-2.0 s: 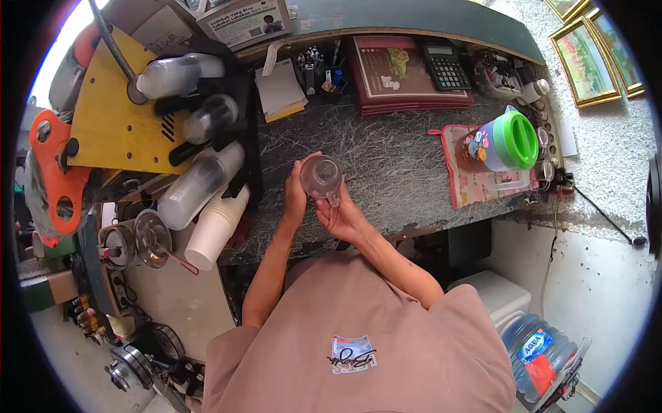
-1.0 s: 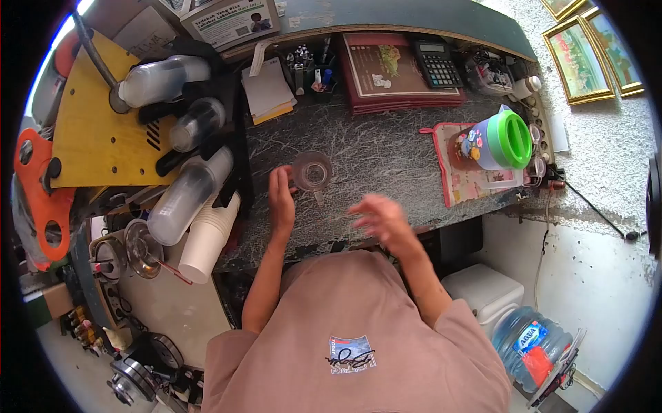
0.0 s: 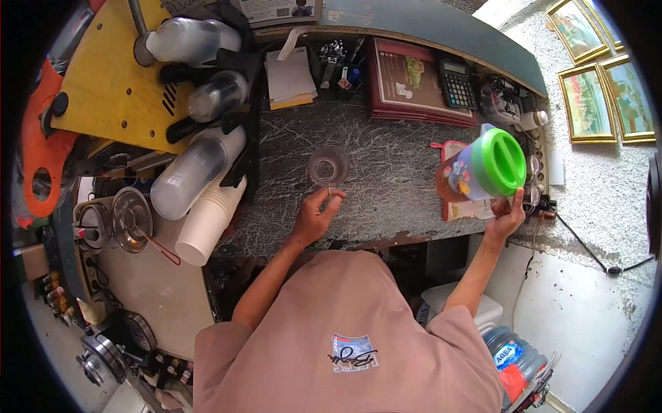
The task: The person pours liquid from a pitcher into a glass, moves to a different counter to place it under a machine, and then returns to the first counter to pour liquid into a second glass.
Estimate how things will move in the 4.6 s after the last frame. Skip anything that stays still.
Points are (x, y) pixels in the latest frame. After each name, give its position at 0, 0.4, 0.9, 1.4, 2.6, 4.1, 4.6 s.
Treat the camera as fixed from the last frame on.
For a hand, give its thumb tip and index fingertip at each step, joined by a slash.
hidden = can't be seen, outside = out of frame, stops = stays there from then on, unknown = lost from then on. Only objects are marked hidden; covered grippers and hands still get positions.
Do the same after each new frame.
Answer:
plastic pitcher with green lid: (481, 168) (434, 175) (393, 171) (389, 171) stops
right hand: (522, 191)/(509, 199) (478, 183)/(473, 203) (417, 170)/(426, 185) (403, 169)/(414, 178) (392, 169)/(411, 170) stops

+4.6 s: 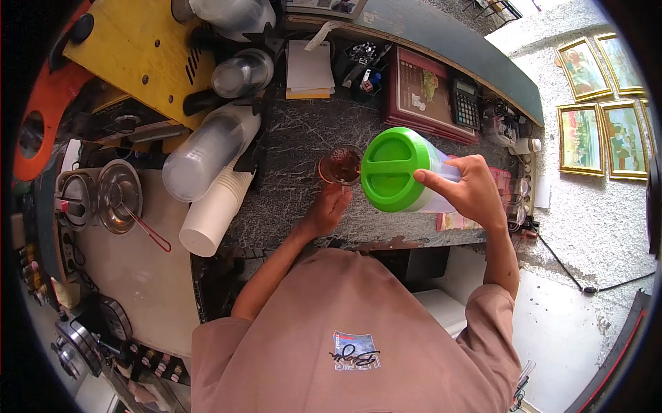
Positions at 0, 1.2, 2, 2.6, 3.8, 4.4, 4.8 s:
clear glass mug: (340, 166) (343, 166) (342, 166) (337, 164) (290, 135) stops
clear glass mug: (517, 215) (517, 215) (517, 215) (517, 215) (517, 215) (520, 215) (507, 251)
plastic pitcher with green lid: (411, 173) (484, 181) stops
left hand: (350, 194)/(347, 200) (346, 192)/(346, 204) (347, 192)/(346, 202) (340, 189)/(339, 190) (299, 191)/(284, 178) (391, 219)/(393, 211) (388, 221)/(392, 213)
right hand: (420, 178)/(433, 181) (516, 211)/(506, 207) (490, 207)/(501, 215) (331, 180)/(341, 152) (390, 206)/(393, 199) (513, 209)/(525, 210) (500, 245)/(512, 250)

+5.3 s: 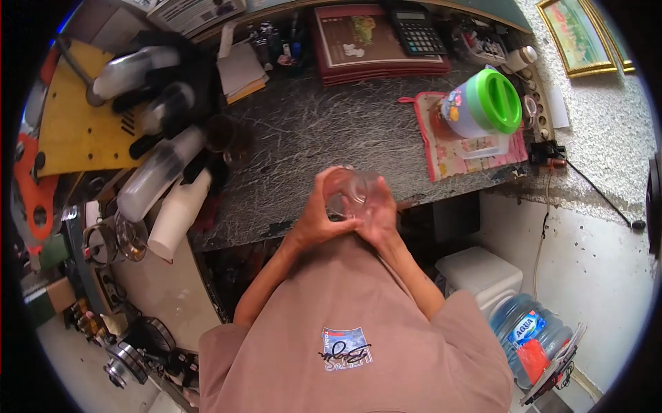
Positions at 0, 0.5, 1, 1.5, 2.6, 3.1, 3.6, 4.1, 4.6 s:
clear glass mug: (348, 194) (284, 161) (276, 163) (279, 160) (264, 163) stops
plastic pitcher with green lid: (477, 106) (477, 106) (475, 106) (422, 117) (350, 139) (346, 137) (341, 135) (337, 134) (335, 135)
left hand: (362, 225)/(348, 172) (309, 174)/(281, 139) (307, 174)/(272, 151) (311, 184)/(314, 186) stops
right hand: (386, 174)/(354, 172) (426, 153)/(442, 151) (504, 122)/(497, 122) (456, 129)/(459, 139) (334, 170)/(359, 155) (331, 172)/(356, 152) (326, 170)/(354, 148) stops

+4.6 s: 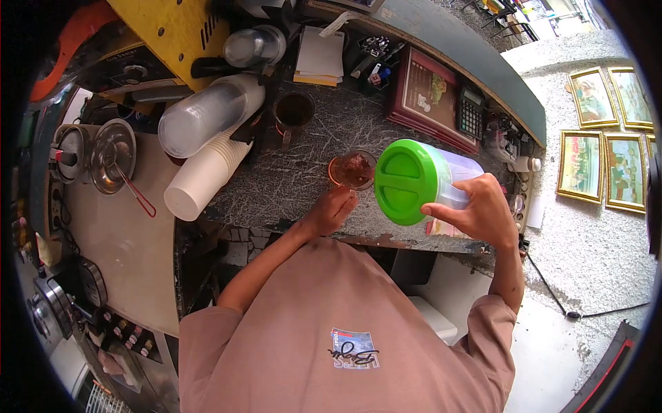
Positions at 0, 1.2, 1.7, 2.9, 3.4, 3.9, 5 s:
clear glass mug: (352, 170) (354, 171) (353, 170) (356, 171) (351, 178) (313, 209) (143, 320)
plastic pitcher with green lid: (426, 182) (442, 198) (489, 196) stops
left hand: (355, 200)/(350, 205) (355, 200)/(351, 205) (354, 200)/(349, 207) (353, 199)/(352, 202) (333, 195)/(333, 192) (290, 224)/(291, 230) (147, 336)/(151, 332)
right hand: (428, 210)/(444, 199) (491, 230)/(477, 238) (508, 220)/(498, 224) (374, 148)/(347, 147) (372, 195)/(341, 159) (328, 236)/(304, 189) (149, 335)/(132, 312)

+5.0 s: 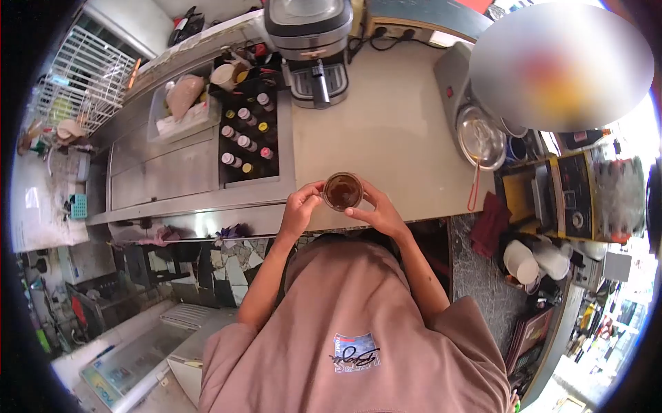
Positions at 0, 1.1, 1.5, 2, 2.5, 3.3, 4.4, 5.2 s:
clear glass mug: (525, 278) (525, 278) (525, 278) (525, 278) (525, 278) (525, 278) (499, 300) (406, 205)
clear glass mug: (342, 192) (309, 121) stops
left hand: (318, 198)/(323, 201) (287, 127)/(297, 123) (287, 128)/(296, 122) (286, 153)/(285, 146) (330, 183)/(330, 183) (463, 276)/(461, 271) (489, 305)/(487, 300) (388, 222)/(383, 217)
right hand: (345, 213)/(349, 176) (311, 127)/(315, 116) (310, 128)/(316, 116) (335, 141)/(337, 131) (363, 175)/(359, 170) (481, 302)/(479, 295) (490, 302)/(510, 293) (391, 215)/(418, 188)

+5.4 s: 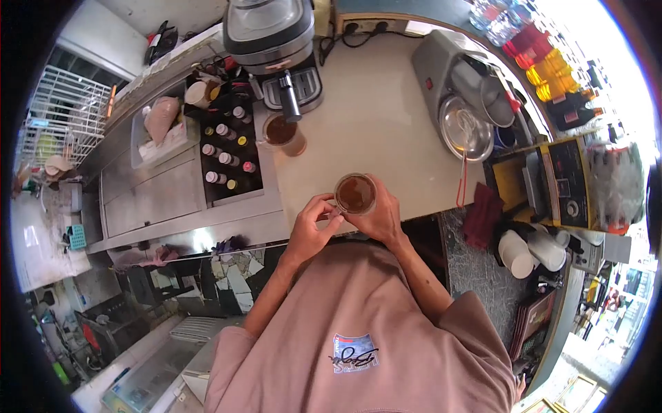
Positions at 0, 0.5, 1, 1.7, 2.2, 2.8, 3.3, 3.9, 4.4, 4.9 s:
clear glass mug: (355, 195) (306, 187) (297, 184) stops
left hand: (341, 217)/(335, 215) (298, 211)/(294, 211) (288, 206)/(287, 208) (277, 194)/(282, 176) (262, 163)/(274, 163) (261, 175)/(284, 170) (316, 219)/(318, 221) (479, 309)/(480, 306) (483, 330)/(484, 328) (478, 330)/(480, 329)
right hand: (341, 208)/(363, 174) (298, 203)/(313, 166) (291, 202)/(303, 164) (300, 198)/(307, 164) (305, 199)/(315, 167) (314, 201)/(318, 172) (401, 228)/(401, 220) (485, 330)/(484, 327) (470, 401)/(468, 403) (483, 396)/(474, 398)

